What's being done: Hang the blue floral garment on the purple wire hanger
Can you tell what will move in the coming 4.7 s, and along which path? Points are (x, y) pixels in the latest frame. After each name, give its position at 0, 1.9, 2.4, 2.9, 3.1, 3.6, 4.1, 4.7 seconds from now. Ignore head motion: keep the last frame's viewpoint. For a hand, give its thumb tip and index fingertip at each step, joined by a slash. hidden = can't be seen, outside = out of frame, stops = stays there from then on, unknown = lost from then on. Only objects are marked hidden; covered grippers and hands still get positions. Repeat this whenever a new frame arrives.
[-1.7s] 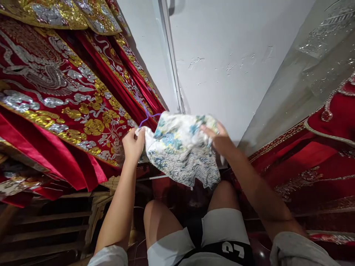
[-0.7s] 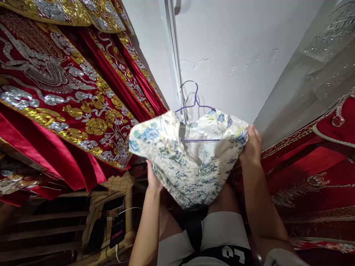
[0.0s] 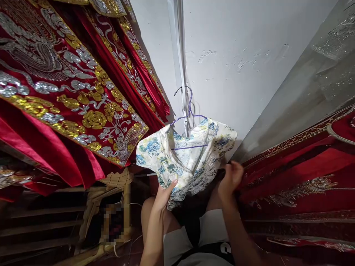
blue floral garment: (186, 159) (183, 143) (192, 150) (199, 157) (198, 167) (189, 190) (186, 173) (186, 165)
purple wire hanger: (189, 126) (189, 126) (189, 126) (189, 126) (189, 126) (189, 126) (189, 126) (200, 125)
left hand: (176, 179)/(170, 168) (140, 136)/(142, 140) (144, 132)/(147, 134) (165, 155)/(168, 157) (175, 161)/(177, 163) (188, 172)/(191, 165) (167, 173)/(164, 181) (158, 153)/(159, 156)
right hand: (227, 162)/(228, 161) (187, 163)/(189, 171) (190, 172)/(193, 180) (194, 178)/(197, 186) (196, 181)/(201, 187) (187, 187)/(185, 183) (196, 140)/(193, 130) (207, 147)/(217, 149)

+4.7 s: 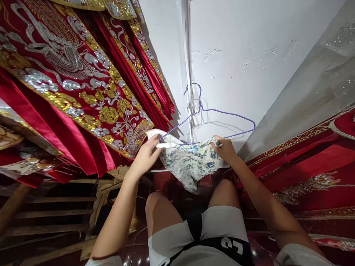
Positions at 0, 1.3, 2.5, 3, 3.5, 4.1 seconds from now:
blue floral garment: (190, 161) (203, 158) (151, 187) (169, 164) (179, 153) (185, 145)
purple wire hanger: (204, 122) (195, 120) hidden hidden (186, 120) (186, 120)
left hand: (163, 149)/(164, 152) (164, 130)/(166, 128) unknown
right hand: (210, 144)/(220, 146) (242, 134)/(228, 136) (221, 191)/(194, 177) (216, 177)/(202, 175) (193, 168)/(195, 176) (188, 169)/(191, 177)

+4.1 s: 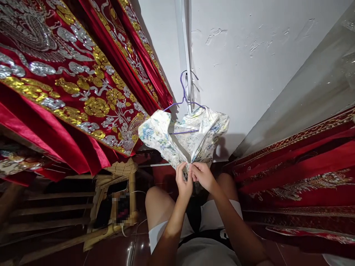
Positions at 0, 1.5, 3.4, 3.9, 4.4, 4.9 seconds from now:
blue floral garment: (184, 140) (185, 141) (201, 171) (193, 165) (182, 166) (188, 153)
purple wire hanger: (185, 113) (185, 113) (185, 113) (185, 113) (185, 113) (197, 117)
left hand: (188, 170)/(187, 165) (199, 170)/(198, 176) (206, 172)/(209, 173) (184, 172)/(181, 177) (158, 158)/(158, 162) (160, 130)/(165, 123)
right hand: (188, 165)/(191, 174) (193, 115)/(193, 124) unknown

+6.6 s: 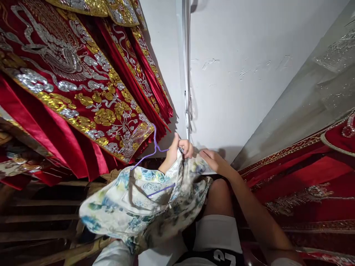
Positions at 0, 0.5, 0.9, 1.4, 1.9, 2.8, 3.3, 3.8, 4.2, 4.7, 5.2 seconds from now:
blue floral garment: (153, 203) (192, 157) (186, 159) (183, 158) (182, 159) (181, 155) (197, 151) (194, 149) (189, 151) (188, 152) (199, 153)
purple wire hanger: (155, 163) (204, 116) (186, 130) (189, 128) stops
left hand: (175, 131)/(183, 152) (155, 153)/(170, 149) (168, 173)/(164, 165) (174, 177)/(171, 169) (176, 178)/(170, 168) (172, 177)/(156, 173) (190, 181)/(191, 185) (190, 169)/(191, 163) (178, 133)/(181, 134) (147, 137)/(148, 138) (159, 155)/(161, 150)
right hand: (199, 155)/(199, 160) (251, 126)/(246, 134) (234, 138)/(230, 143) (185, 177)/(185, 188) (187, 174)/(189, 182) (189, 180)/(191, 186) (196, 164)/(195, 169) (195, 140)/(193, 144) (191, 146)/(194, 153) (196, 174)/(200, 180) (192, 176)/(195, 182)

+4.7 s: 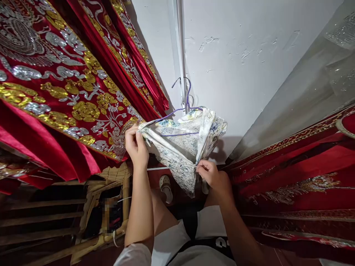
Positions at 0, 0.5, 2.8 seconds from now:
blue floral garment: (186, 146) (198, 146) (186, 155)
purple wire hanger: (185, 118) (185, 118) (191, 123)
left hand: (141, 133)/(143, 133) (157, 150)/(158, 144) (142, 143)/(144, 146)
right hand: (196, 168)/(200, 174) (192, 170)/(195, 176) (202, 140)/(209, 146)

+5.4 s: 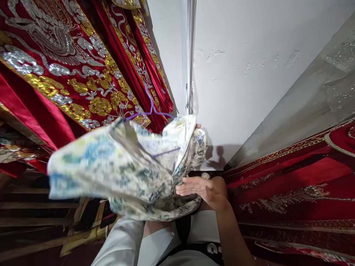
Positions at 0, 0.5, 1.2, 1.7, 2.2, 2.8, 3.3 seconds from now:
blue floral garment: hidden hidden (175, 152) (180, 147) (186, 144) (188, 149) (189, 143)
right hand: (204, 195)/(182, 181) (205, 177)/(189, 179) (187, 166)/(187, 173) (184, 173)/(185, 179) (184, 139)/(185, 144) (190, 128)/(189, 133) (189, 131)/(188, 137)

